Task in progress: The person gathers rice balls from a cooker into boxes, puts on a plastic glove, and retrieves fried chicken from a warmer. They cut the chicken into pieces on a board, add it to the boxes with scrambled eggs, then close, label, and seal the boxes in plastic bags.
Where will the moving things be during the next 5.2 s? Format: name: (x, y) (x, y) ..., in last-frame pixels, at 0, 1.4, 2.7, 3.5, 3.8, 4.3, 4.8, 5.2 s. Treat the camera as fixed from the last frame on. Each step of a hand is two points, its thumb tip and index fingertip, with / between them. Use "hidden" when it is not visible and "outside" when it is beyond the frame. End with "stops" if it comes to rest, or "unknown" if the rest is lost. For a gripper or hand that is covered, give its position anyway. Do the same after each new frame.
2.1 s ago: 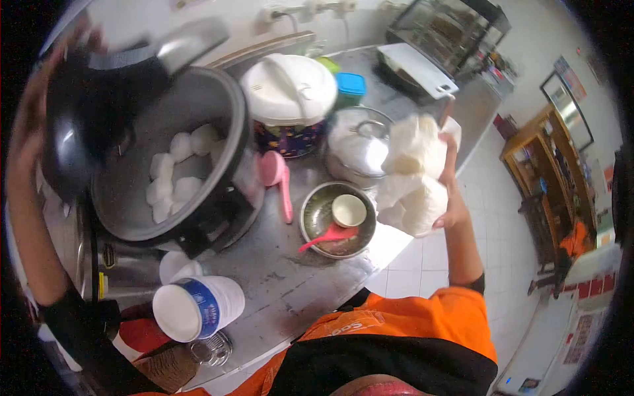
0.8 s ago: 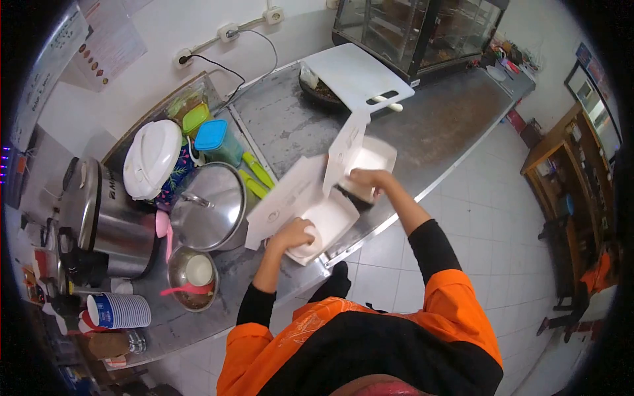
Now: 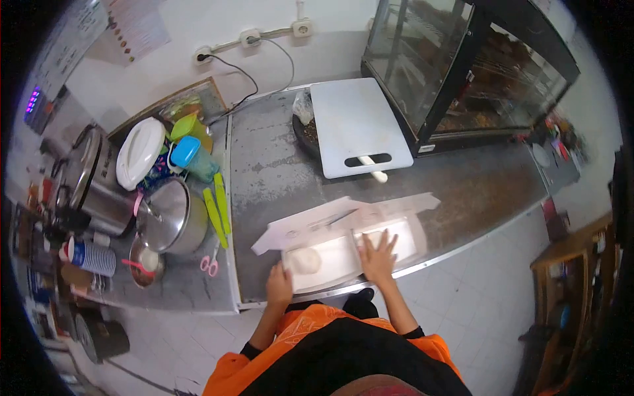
white takeaway box: (319, 259) (454, 196) stops
white takeaway box: (391, 240) (490, 187) stops
left hand: (287, 271)/(281, 261) (312, 122)/(312, 116) (461, 282)/(464, 279) (509, 275)/(512, 276) (535, 225)/(537, 223) (540, 186)/(541, 180) (541, 184)/(543, 177) (503, 157)/(491, 150)
right hand: (358, 250)/(366, 235) (412, 189)/(408, 187) (421, 269)/(398, 281) (502, 242)/(473, 259) (539, 196)/(508, 194) (548, 155)/(533, 139) (547, 141)/(527, 126) (541, 136)/(524, 121)

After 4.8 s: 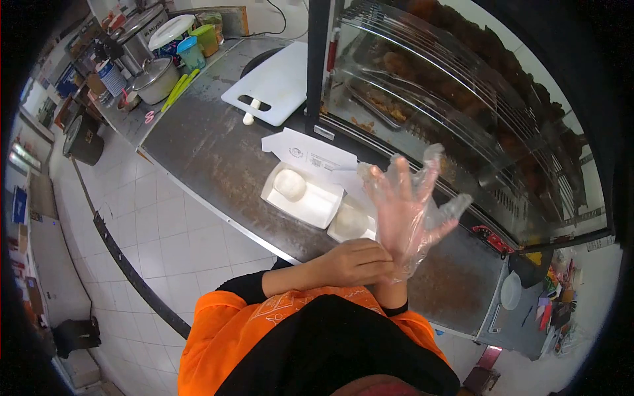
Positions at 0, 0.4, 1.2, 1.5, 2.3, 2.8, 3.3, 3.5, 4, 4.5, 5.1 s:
white takeaway box: (303, 191) (303, 191) (303, 191) (303, 191) (299, 189) (381, 205) (400, 194) stops
white takeaway box: (355, 218) (355, 218) (355, 218) (355, 218) (374, 224) (441, 252) (450, 262) stops
white cutting board: (271, 84) (271, 84) (271, 84) (271, 84) (271, 84) (271, 84) (281, 78) (272, 73) (181, 105) (249, 178) (307, 201)
sliding glass warmer door: (391, 79) (391, 79) (391, 79) (391, 79) (391, 79) (391, 79) (404, 68) (407, 65) (471, 102) (519, 152) (531, 83)
left hand: (384, 270)/(391, 261) (294, 140)/(277, 119) (312, 147)/(313, 144) (288, 131)/(278, 114) (273, 170)/(271, 163) (293, 148)/(287, 146) (259, 99)/(270, 102) (256, 91)/(256, 87) (122, 121)/(127, 125) (181, 161)/(186, 164) (242, 172)/(240, 164)
right hand: (463, 220)/(432, 161) (447, 192)/(410, 133) unknown

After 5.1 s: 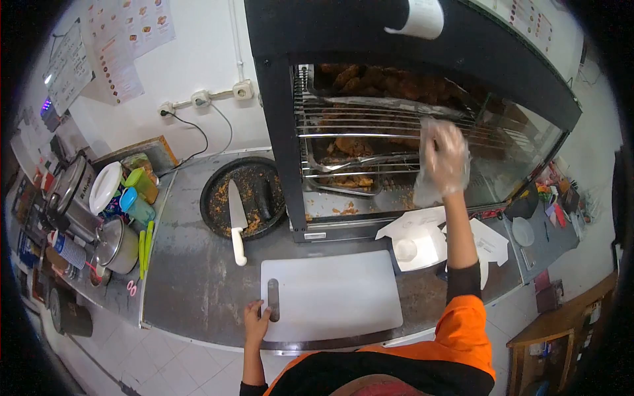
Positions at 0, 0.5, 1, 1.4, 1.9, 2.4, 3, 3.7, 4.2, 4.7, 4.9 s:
white-handled kitchen knife: (237, 218) (237, 218) (237, 218) (237, 218) (237, 218) (237, 218) (238, 221) (260, 307) (274, 307) (271, 298) (270, 290)
sliding glass warmer door: (500, 153) (500, 153) (500, 153) (500, 153) (500, 153) (440, 158) (354, 184) (341, 188) stops
fried chicken fillet: hidden hidden hidden (342, 233) (332, 283) (332, 283) (332, 283) (322, 284) (309, 296) stops
fried chicken fillet: hidden hidden hidden (350, 248) (344, 294) stops
left hand: (270, 310)/(261, 304) (251, 307)/(247, 299) (252, 311)/(248, 304) (259, 304)/(257, 298) (277, 305)/(275, 298) (255, 284)/(254, 279) (247, 242)/(222, 231) (270, 329)/(258, 327) (264, 323)/(258, 320) (261, 307)/(261, 306) (263, 299)/(261, 299)

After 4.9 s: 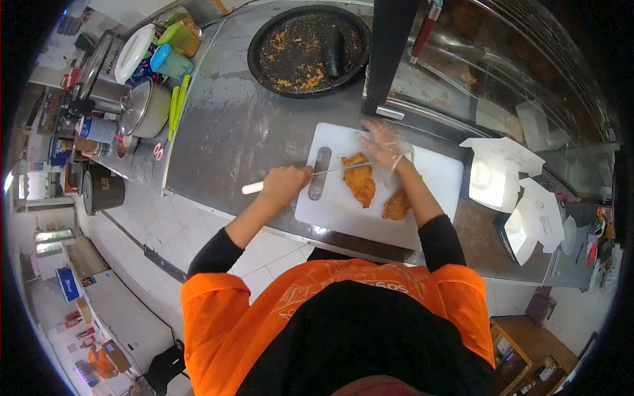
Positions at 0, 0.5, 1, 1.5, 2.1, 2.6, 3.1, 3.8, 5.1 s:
white-handled kitchen knife: (319, 173) (319, 182) (327, 190) (324, 198) (323, 211) (340, 216) (444, 221) (334, 194) (332, 191)
fried chicken fillet: (359, 179) (359, 179) (359, 179) (359, 179) (359, 179) (357, 173) (492, 186) (501, 184) (501, 184)
fried chicken fillet: (398, 204) (398, 204) (398, 204) (398, 204) (398, 204) (398, 204) (398, 204) (398, 194) (396, 191)
left hand: (305, 178)/(303, 177) (301, 186)/(301, 184) (312, 197)/(310, 194) (307, 205)/(305, 202) (306, 217)/(303, 213) (343, 224)/(337, 234) (428, 238)/(420, 238) (317, 224)/(313, 221) (317, 223)/(315, 219)
right hand: (361, 145)/(366, 124) (361, 153)/(368, 131) (373, 157)/(387, 134) (373, 172)/(391, 147) (375, 177)/(393, 153) (353, 206)/(349, 165) (487, 187)/(516, 174) (391, 198)/(403, 174) (430, 177)/(424, 172)

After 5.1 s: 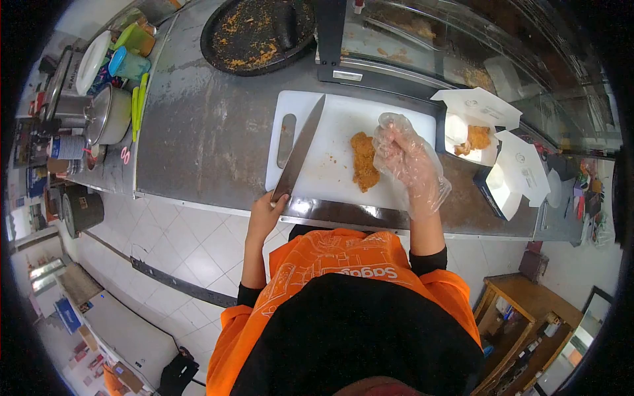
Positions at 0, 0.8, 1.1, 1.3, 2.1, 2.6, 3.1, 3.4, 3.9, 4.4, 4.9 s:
white-handled kitchen knife: (295, 161) (295, 163) (309, 162) (315, 145) (326, 156) (340, 164) (339, 162) (342, 166) (347, 152) (347, 150) (286, 165)
fried chicken fillet: (364, 161) (364, 161) (364, 161) (364, 161) (364, 161) (364, 161) (364, 161) (364, 161) (364, 161) (364, 161) (368, 142)
left hand: (286, 196)/(283, 194) (283, 198)/(278, 198) (297, 168)/(289, 168) (302, 150)/(297, 147) (314, 164)/(309, 161) (322, 170)/(323, 167) (323, 165)/(323, 161) (331, 169)/(324, 165) (338, 158)/(331, 151) (328, 153)/(330, 148) (278, 186)/(279, 205)
right hand: (394, 128)/(387, 125) (383, 141)/(406, 133) (396, 120)/(421, 98) (360, 120)/(362, 95) (372, 127)/(378, 104) (380, 133)/(393, 107) (380, 142)/(397, 115) (386, 140)/(404, 120) (402, 126)/(421, 108) (389, 121)/(406, 100) (378, 178)/(368, 133)

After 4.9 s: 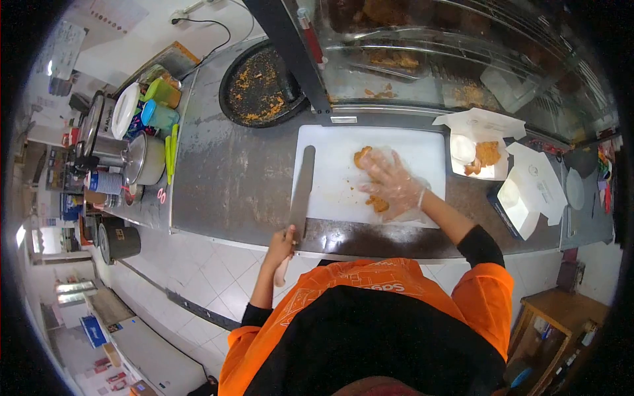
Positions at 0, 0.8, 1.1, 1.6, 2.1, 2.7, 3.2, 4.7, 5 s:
white-handled kitchen knife: (299, 206) (480, 219) (474, 233) (319, 189) (340, 198) (353, 218) (199, 157) (203, 144) (203, 144)
fried chicken fillet: (371, 178) (498, 203) (529, 211) (523, 213) stops
left hand: (293, 225)/(295, 242) (461, 228)/(448, 231) (456, 238)/(439, 245) (302, 203)/(299, 218) (334, 210)/(328, 225) (354, 226)/(357, 241) (239, 170)/(234, 173) (256, 59)/(229, 52) (149, 19)/(111, 50)
right hand: (379, 211)/(364, 171) (474, 214)/(514, 186) (524, 212)/(535, 200) (419, 167)/(427, 146) (407, 159)/(418, 138) (351, 198)/(371, 171) (257, 68)/(276, 49) (240, 151)/(240, 119) (396, 202)/(398, 189)

